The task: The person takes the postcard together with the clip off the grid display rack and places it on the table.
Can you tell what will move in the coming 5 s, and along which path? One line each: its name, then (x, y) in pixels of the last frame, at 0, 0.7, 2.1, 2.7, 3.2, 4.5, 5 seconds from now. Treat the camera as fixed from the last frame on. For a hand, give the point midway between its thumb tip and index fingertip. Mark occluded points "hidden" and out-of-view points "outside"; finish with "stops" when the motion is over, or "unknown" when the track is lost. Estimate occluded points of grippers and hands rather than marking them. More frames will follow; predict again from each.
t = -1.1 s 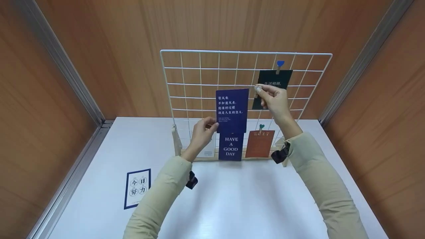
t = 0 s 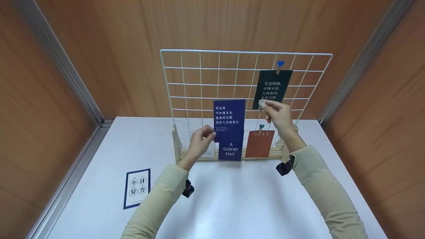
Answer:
navy postcard with lines of Chinese text: (229, 121) (228, 126) (222, 139) (219, 144) (217, 149) (202, 161) (197, 164)
white heart wooden clip: (262, 106) (263, 112) (270, 127) (273, 132) (276, 137) (289, 149) (294, 153)
left hand: (213, 133) (212, 138) (206, 150) (204, 156) (202, 161) (188, 173) (183, 177)
right hand: (259, 103) (260, 111) (267, 125) (270, 130) (274, 136) (286, 147) (292, 150)

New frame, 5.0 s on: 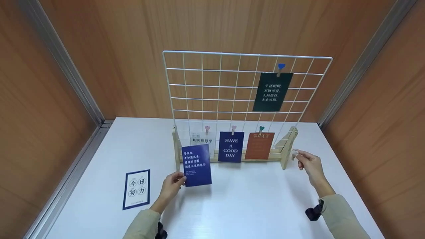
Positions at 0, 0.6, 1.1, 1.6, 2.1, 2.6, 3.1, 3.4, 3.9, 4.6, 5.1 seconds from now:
navy postcard with lines of Chinese text: (197, 165) (188, 172) (181, 177) (173, 180) (167, 182) (166, 184) stops
white heart wooden clip: (294, 155) (300, 159) (305, 165) (308, 172) (310, 179) (311, 186) (312, 191) (311, 193) stops
left hand: (183, 178) (175, 186) (167, 190) (159, 192) (152, 194) (150, 196) (149, 197) (148, 197) (147, 196) (150, 191) (158, 184)
right hand: (292, 153) (297, 157) (303, 164) (305, 171) (307, 177) (308, 185) (309, 189) (308, 190) (307, 191) (310, 191) (313, 186)

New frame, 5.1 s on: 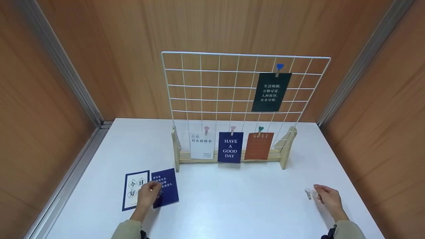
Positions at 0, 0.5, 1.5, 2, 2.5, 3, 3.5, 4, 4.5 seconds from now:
left hand: (158, 185) (165, 179) (176, 173) (183, 170) (190, 167) (196, 164) (201, 160) (207, 153) (214, 143)
right hand: (312, 186) (309, 176) (294, 165) (289, 162) (283, 159) (278, 155) (275, 147) (275, 140) (277, 131)

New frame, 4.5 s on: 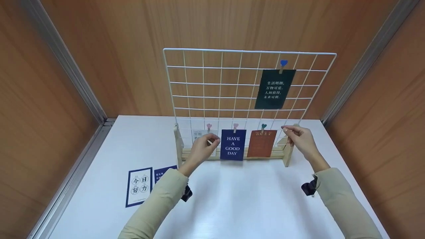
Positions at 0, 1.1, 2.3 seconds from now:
left hand: (217, 140) (238, 122) (254, 110)
right hand: (280, 129) (287, 103) (288, 75)

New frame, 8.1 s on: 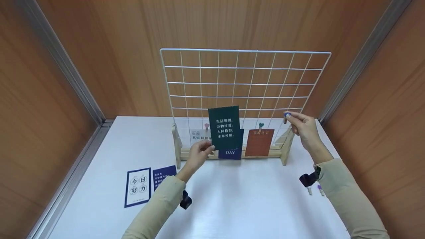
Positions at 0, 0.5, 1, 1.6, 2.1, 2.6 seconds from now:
dark green postcard: (224, 128) (218, 138) (215, 144) (210, 154) (202, 163) (196, 173)
blue heart wooden clip: (286, 118) (289, 126) (291, 135) (293, 145) (296, 154) (298, 162)
left hand: (212, 146) (205, 156) (202, 162) (197, 171) (190, 181) (184, 191)
right hand: (283, 115) (284, 124) (287, 132) (289, 143) (292, 152) (295, 161)

